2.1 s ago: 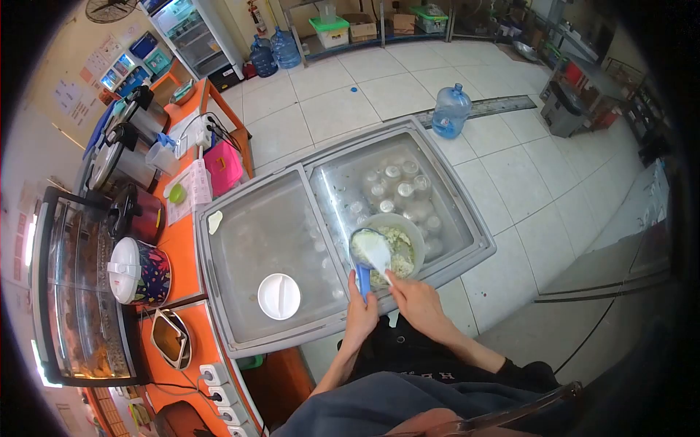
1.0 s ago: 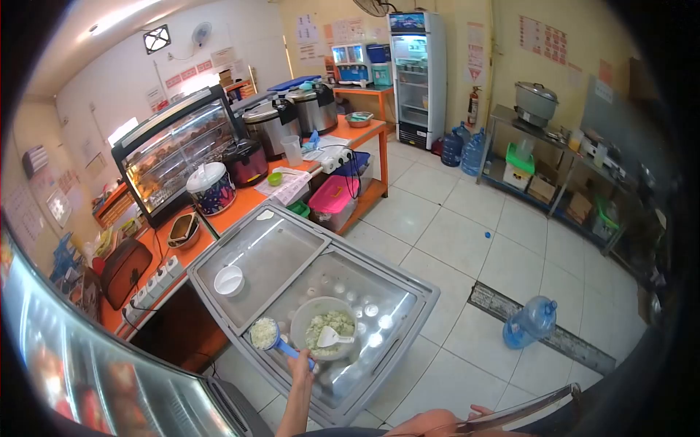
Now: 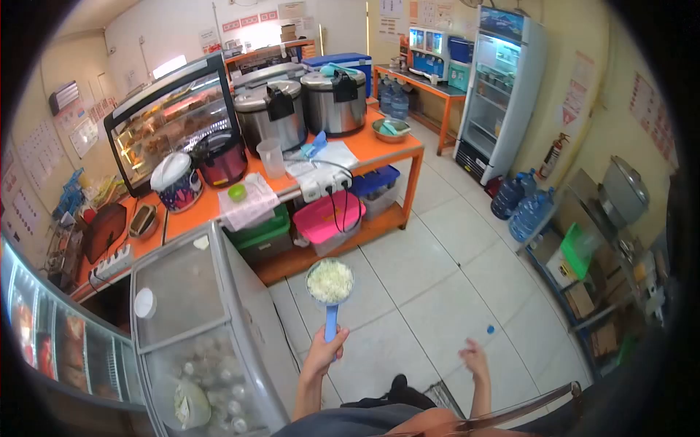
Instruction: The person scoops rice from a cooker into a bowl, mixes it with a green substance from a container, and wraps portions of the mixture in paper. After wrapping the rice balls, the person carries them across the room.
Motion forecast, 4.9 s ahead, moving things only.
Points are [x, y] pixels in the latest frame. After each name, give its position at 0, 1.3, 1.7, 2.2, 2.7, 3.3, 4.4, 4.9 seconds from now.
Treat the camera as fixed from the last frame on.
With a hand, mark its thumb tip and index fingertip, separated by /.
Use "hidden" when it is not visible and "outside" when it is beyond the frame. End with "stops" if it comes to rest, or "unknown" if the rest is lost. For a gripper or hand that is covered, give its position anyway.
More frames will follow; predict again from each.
blue plastic rice scoop: [330, 295] [293, 179] [293, 173] [363, 141] [348, 143] [297, 160] stops
white paper rice wrapper: hidden [328, 148] [352, 143] [349, 132] [347, 141] [351, 146] [355, 145] [351, 149]
portion of green herb rice: [329, 281] [290, 174] [289, 170] [365, 143] [359, 150] [353, 158] stops
left hand: [349, 324]/[342, 327] [311, 160]/[305, 164] [311, 155]/[308, 158] [362, 133]/[359, 139] [349, 150]/[340, 149] [342, 153]/[337, 153] [340, 145]/[341, 146] [343, 151]/[334, 150]
right hand: [459, 350]/[466, 339] [335, 142]/[336, 145] [368, 136]/[369, 128] [356, 126]/[352, 131] [344, 128]/[344, 127] [381, 147]/[378, 148] [368, 136]/[366, 135] [365, 144]/[363, 144]

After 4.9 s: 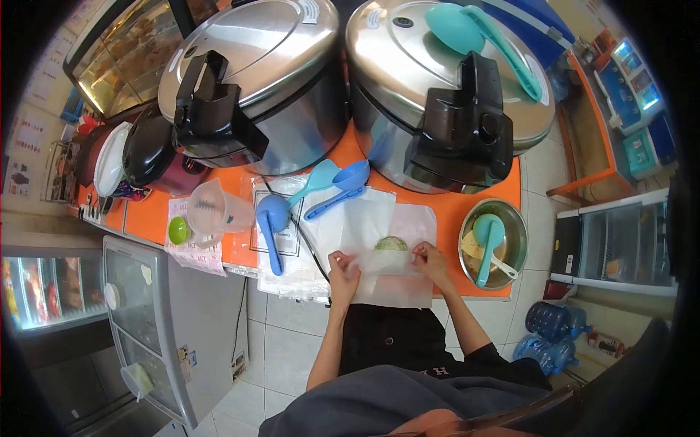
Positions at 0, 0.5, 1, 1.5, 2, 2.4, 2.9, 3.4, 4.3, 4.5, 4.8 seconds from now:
blue plastic rice scoop: [272, 222] [272, 222] [272, 222] [272, 222] [272, 222] [272, 222] [272, 222] [288, 210] [146, 405] [145, 397] [143, 399]
white rice paddle: hidden hidden hidden hidden hidden hidden hidden [128, 407] [124, 387] [124, 387] [134, 398]
white paper rice wrapper: [387, 249] [389, 243] [385, 249] [391, 255] [394, 246] [396, 240] [366, 270] hidden hidden hidden hidden
left hand: [357, 264]/[344, 251] [389, 255]/[370, 241] [392, 253]/[359, 234] [368, 264]/[374, 253] [374, 236]/[378, 222] [379, 231]/[387, 218] [357, 273]/[357, 264] [253, 266]/[247, 258] [143, 404]/[147, 406] [140, 394]/[143, 397] [144, 402]/[145, 402]
right hand: [420, 254]/[418, 249] [414, 226]/[399, 210] [419, 254]/[412, 242] [417, 272]/[414, 265] [411, 248]/[416, 234] [400, 237]/[412, 226] [370, 263]/[369, 250] [326, 228]/[328, 221] [124, 382]/[124, 380] [122, 380]/[123, 378] [133, 388]/[133, 388]

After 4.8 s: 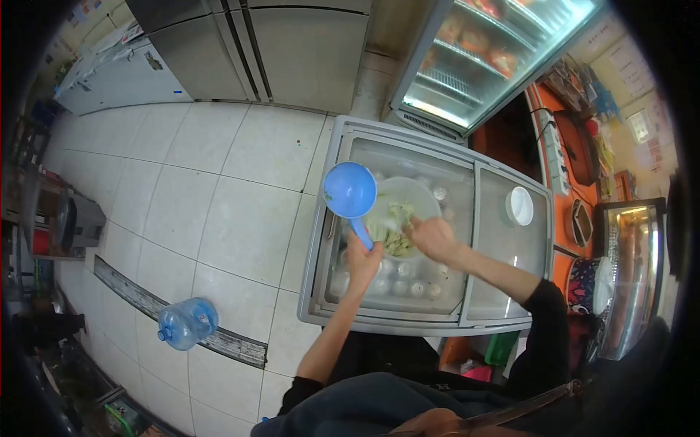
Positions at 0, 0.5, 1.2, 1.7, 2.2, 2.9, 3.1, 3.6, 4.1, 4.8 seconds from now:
blue plastic rice scoop: [352, 198] [361, 255] [390, 295] [381, 292] [381, 298] [358, 266] [366, 262] [408, 253] [378, 232] [390, 276]
white rice paddle: [398, 222] [413, 277] [411, 309] [409, 335] [422, 334] [391, 312] [394, 287] [423, 295] [424, 298] [422, 305]
translucent plastic mixing bowl: [400, 217] [398, 272] [403, 283] stops
portion of green herb rice: hidden hidden hidden hidden [394, 299] [363, 257] [371, 252] [423, 247] [391, 223] [401, 271]
left hand: [377, 241]/[365, 227] [365, 296]/[354, 282] [367, 312]/[361, 305] [370, 322]/[368, 294] [359, 329]/[364, 299] [366, 310]/[353, 302] [371, 302]/[360, 294] [392, 286]/[387, 276] [373, 276]/[364, 270] [380, 322]/[379, 310]
right hand: [421, 231]/[418, 226] [419, 294]/[419, 292] [418, 314]/[422, 314] [385, 346]/[392, 336] [405, 352]/[414, 336] [403, 322]/[402, 321] [399, 296]/[398, 291] [430, 298]/[432, 299] [435, 307]/[427, 305] [402, 330]/[414, 313]

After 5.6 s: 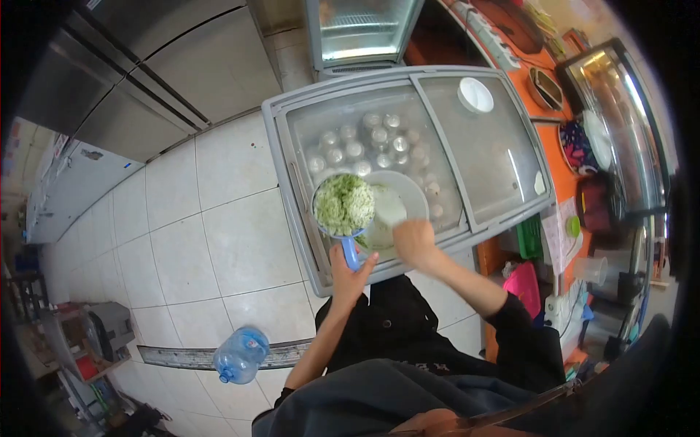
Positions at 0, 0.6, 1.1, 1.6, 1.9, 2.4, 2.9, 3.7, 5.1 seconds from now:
blue plastic rice scoop: [345, 216] [354, 193] [327, 177] [367, 223] [396, 249] [553, 367] [577, 347] [442, 243] hidden
white rice paddle: [389, 210] [399, 214] [387, 215] [389, 214] hidden hidden hidden [467, 220] hidden
portion of green herb rice: [343, 204] [356, 179] [329, 163] [376, 222] [427, 254] [566, 370] hidden hidden [580, 356]
left hand: [369, 253]/[356, 248] [354, 233]/[346, 222] [345, 225]/[333, 217] [375, 271]/[363, 258] [397, 308]/[385, 295] [532, 376]/[540, 364] [540, 334]/[542, 321] [445, 275]/[433, 261] [574, 339]/[577, 338]
right hand: [401, 237]/[402, 237] [413, 202]/[416, 203] [417, 200]/[412, 203] [412, 256]/[408, 240] [454, 231]/[461, 207] [554, 363]/[551, 361] [580, 347]/[581, 349] [541, 327]/[544, 313] [566, 369]/[568, 367]

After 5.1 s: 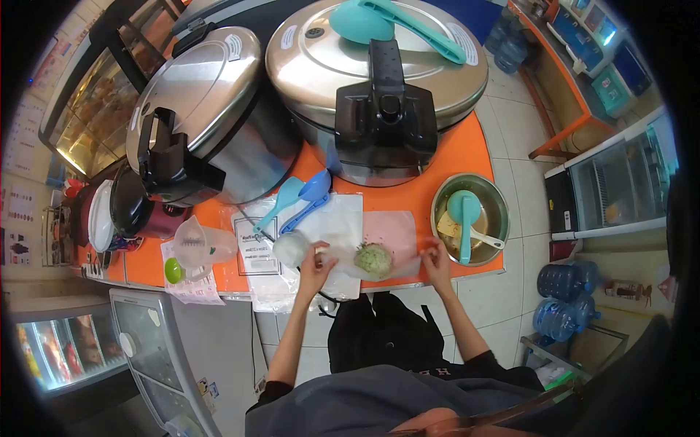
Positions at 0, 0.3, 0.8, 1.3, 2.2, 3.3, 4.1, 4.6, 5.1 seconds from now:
white paper rice wrapper: [291, 249] [291, 249] [291, 249] [291, 249] [291, 249] [291, 249] [285, 249] [508, 304] [566, 177]
white paper rice wrapper: [374, 250] [372, 248] [376, 250] [384, 248] [373, 261] [367, 273] [271, 374] [512, 247] [597, 155]
left hand: [334, 263]/[333, 254] [331, 254]/[330, 251] [338, 248]/[344, 246] [374, 267]/[351, 258] [347, 268]/[352, 257] [354, 262]/[347, 250] [231, 381]/[267, 322] [597, 395]/[615, 337] [619, 145]/[616, 141]
right hand: [422, 254]/[424, 244] [409, 265]/[414, 244] [403, 264]/[408, 257] [394, 232]/[393, 212] [399, 281]/[401, 270] [377, 254]/[356, 255] [277, 258]/[291, 230] [512, 310]/[510, 277] [573, 168]/[564, 166]

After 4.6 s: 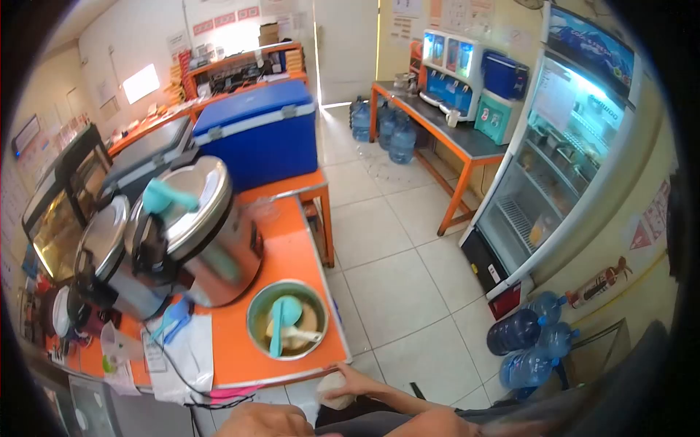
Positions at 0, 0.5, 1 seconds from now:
white paper rice wrapper: [336, 390] [416, 241] [416, 146]
white paper rice wrapper: [218, 307] [392, 179] [372, 92]
left hand: outside/[332, 409] [393, 175]/[417, 170] [366, 89]/[383, 91]
right hand: [326, 394]/[322, 363] [415, 229]/[411, 232] [415, 139]/[414, 142]

